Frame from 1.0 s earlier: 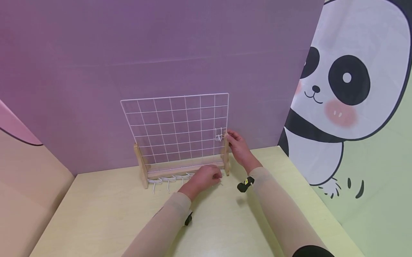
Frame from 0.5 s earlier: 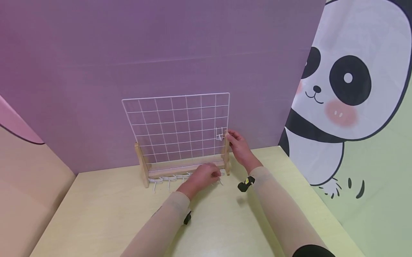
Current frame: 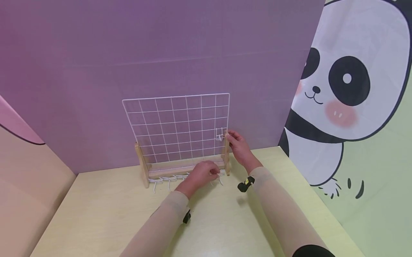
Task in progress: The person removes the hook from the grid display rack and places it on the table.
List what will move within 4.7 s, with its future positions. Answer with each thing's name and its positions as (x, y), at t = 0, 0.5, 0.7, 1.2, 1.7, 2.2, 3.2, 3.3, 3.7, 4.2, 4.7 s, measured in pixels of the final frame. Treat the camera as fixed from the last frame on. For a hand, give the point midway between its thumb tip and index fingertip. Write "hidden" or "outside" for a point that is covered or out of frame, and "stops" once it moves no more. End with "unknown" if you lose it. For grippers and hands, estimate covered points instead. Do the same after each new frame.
white wire hook: (220, 135) (220, 135) (220, 135) (220, 135) (219, 135) (218, 133) (207, 138) (204, 141) (195, 146) (182, 154) (174, 158)
left hand: (213, 174) (211, 155) (211, 147) (214, 140) (215, 140) (214, 136) (201, 143) (198, 145) (189, 150) (176, 156) (167, 161)

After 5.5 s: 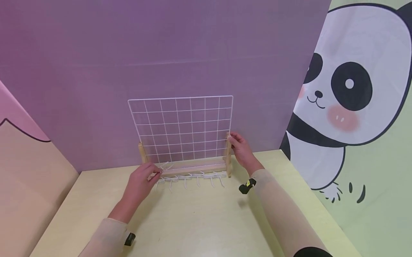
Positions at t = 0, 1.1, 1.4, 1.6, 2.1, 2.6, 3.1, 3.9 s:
white wire hook: (164, 168) (162, 179) (162, 181) (163, 181) (164, 184) stops
left hand: (156, 172) (154, 183) (154, 184) (154, 185) (155, 187) (156, 188) (157, 190) (158, 193)

